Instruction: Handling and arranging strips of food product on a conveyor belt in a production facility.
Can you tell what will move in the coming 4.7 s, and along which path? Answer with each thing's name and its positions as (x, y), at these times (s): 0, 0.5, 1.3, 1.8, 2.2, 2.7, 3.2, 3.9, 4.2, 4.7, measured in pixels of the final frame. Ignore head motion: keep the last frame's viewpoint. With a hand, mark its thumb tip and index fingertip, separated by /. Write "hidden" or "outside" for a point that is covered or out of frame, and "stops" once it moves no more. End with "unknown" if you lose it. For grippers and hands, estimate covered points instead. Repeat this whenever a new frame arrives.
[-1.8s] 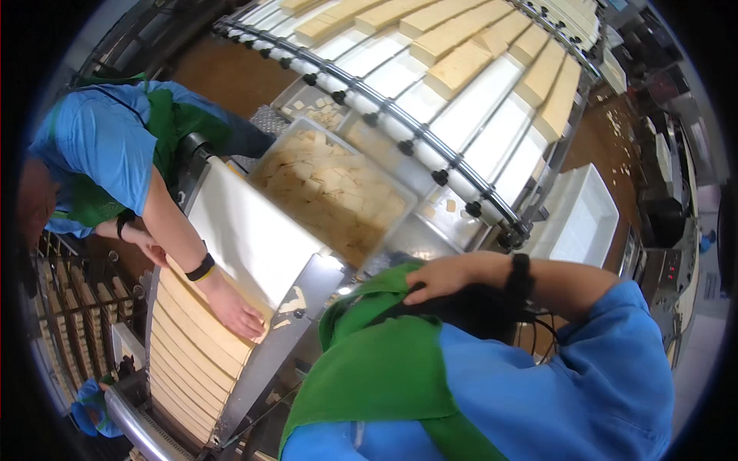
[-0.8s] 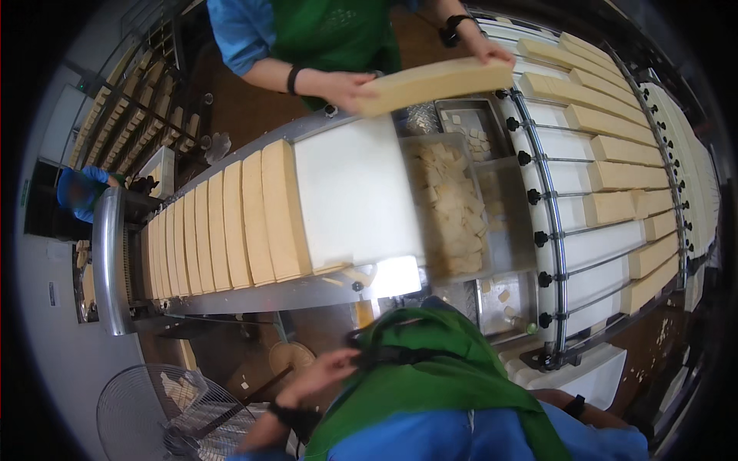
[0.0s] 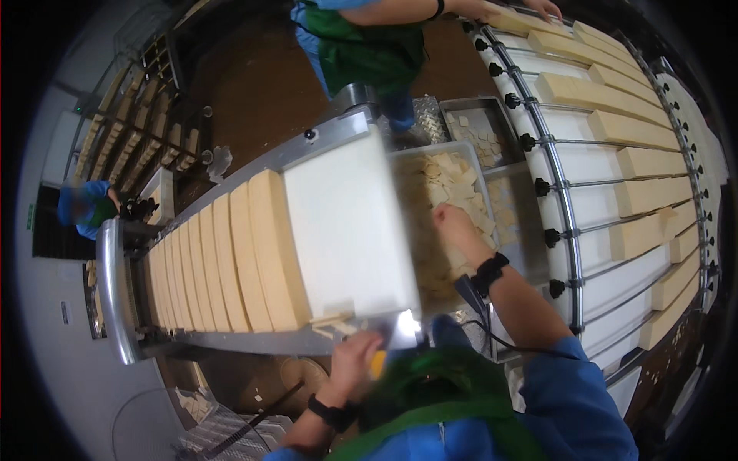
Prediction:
empty white plastic tub: (620, 392) (620, 392) (620, 392) (620, 392) (620, 420) (598, 413) (535, 435) (484, 299) (457, 227) (457, 235)
left hand: (377, 345)/(378, 340) (379, 369)/(378, 362) (369, 398)/(372, 390) (367, 387)/(362, 387) (407, 377)/(397, 377) (429, 384)/(418, 382) (441, 359)/(434, 356) (396, 369)/(392, 366) (383, 369)/(380, 365) (395, 371)/(394, 375)
right hand: (433, 225)/(433, 222) (414, 213)/(414, 199) (446, 295)/(446, 294) (513, 427)/(507, 426) (533, 446)/(528, 441) (508, 442)/(507, 438) outside (484, 388)/(486, 382) (460, 308)/(460, 306) (469, 323)/(475, 315)

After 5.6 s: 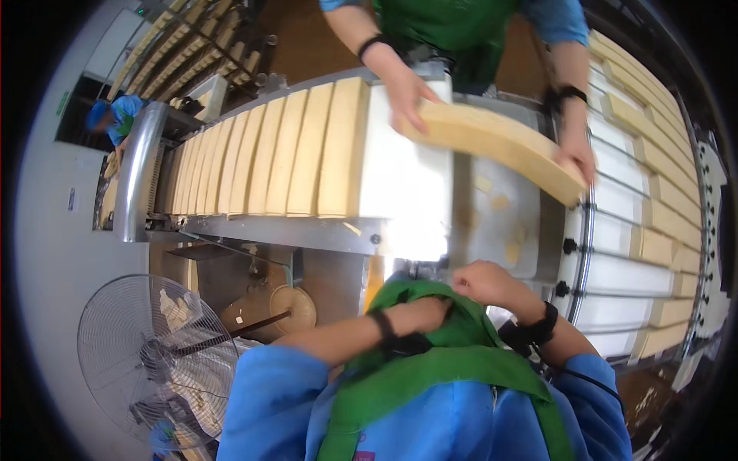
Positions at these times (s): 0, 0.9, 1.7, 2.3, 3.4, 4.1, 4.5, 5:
long beige food strip: (344, 148) (353, 145) (458, 179) (594, 313) (623, 317) stops
left hand: (444, 316)/(448, 309) (361, 222)/(334, 202) (378, 216)/(376, 178) (549, 306)/(573, 284) (515, 334)/(511, 332) (616, 281)/(617, 276) (601, 271)/(601, 267) (599, 268)/(600, 262)
right hand: (460, 287)/(460, 280) (363, 99)/(365, 86) (484, 189)/(497, 154) (620, 309)/(639, 302) (591, 272)/(590, 267) (679, 266)/(695, 256) (670, 257)/(677, 248) (670, 257)/(677, 245)

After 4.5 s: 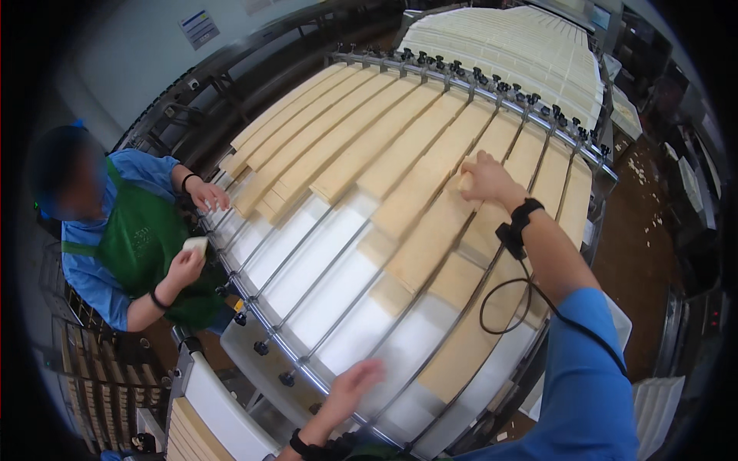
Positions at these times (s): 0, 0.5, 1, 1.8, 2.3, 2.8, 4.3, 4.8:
long beige food strip: hidden hidden hidden hidden (194, 452) (196, 452) (229, 432) outside
long beige food strip: (432, 236) (433, 242) (421, 256) (427, 242) (446, 216) stops
small beige food slice: hidden hidden hidden hidden (408, 260) (296, 323) hidden hidden
left hand: (375, 376)/(381, 363) (374, 372)/(378, 358) (379, 360)/(383, 347) (400, 284)/(389, 267) (295, 414)/(303, 405) outside (256, 460)/(231, 445) outside/(356, 447)
right hand: (464, 194)/(463, 170) (466, 193)/(461, 167) (460, 203)/(453, 176) (459, 226)/(458, 213) (412, 281)/(413, 272) (300, 322)/(298, 312) (261, 414)/(237, 385) (500, 404)/(511, 356)

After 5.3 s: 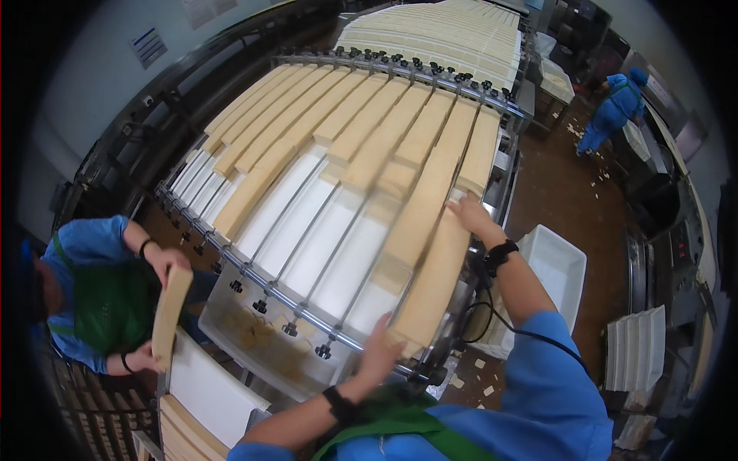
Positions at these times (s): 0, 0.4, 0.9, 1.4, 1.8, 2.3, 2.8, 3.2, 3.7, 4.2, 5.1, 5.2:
long beige food strip: (436, 277) (446, 231) (430, 226) stops
long beige food strip: (194, 429) (194, 429) (194, 429) (195, 426) (199, 409) (192, 364) (243, 241) (280, 168) stops
long beige food strip: hidden hidden hidden hidden hidden hidden hidden (164, 430) (172, 452) (177, 456) (167, 382) (164, 359)
small beige food slice: hidden (374, 326) (229, 428) hidden hidden hidden hidden hidden hidden hidden hidden hidden
left hand: (400, 343)/(387, 312) (369, 336)/(351, 301) (239, 432)/(223, 431) (250, 448)/(233, 458) (247, 449)/(224, 446) (221, 409)/(191, 400) (212, 286)/(202, 265) (237, 273)/(224, 258) (246, 460)/outside (244, 460)/outside (223, 410)/(199, 401) (217, 390)/(192, 379)
right hand: (449, 205)/(461, 201) (416, 298)/(408, 268) (249, 373)/(226, 349) (181, 394)/(171, 388) (195, 373)/(183, 356) (218, 340)/(195, 309) (274, 206)/(292, 183) (236, 254)/(236, 243) (230, 395)/(212, 384) (179, 405)/(168, 401) (237, 348)/(219, 315) (242, 318)/(224, 282)

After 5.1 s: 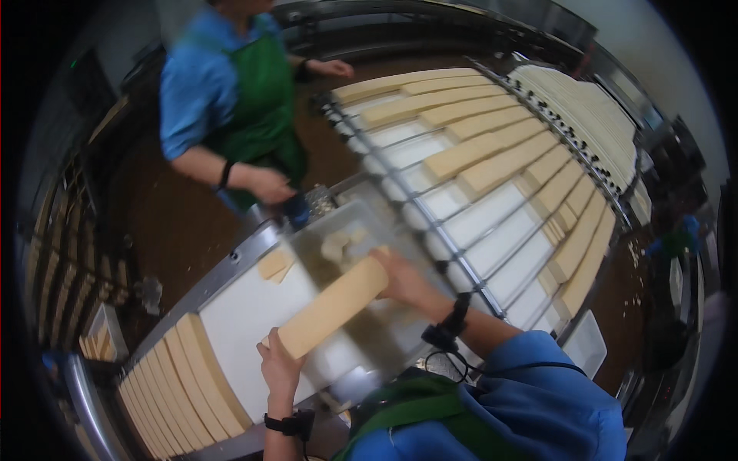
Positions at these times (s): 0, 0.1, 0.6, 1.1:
long beige food strip: (334, 305) (379, 276) (496, 209) (531, 175)
left hand: (307, 355)/(278, 333) (327, 331)/(299, 307) (426, 249)/(427, 221) (432, 252)/(422, 228)
right hand: (376, 297)/(374, 255) (407, 270)/(408, 228) (489, 191)/(497, 196) (474, 207)/(476, 192)

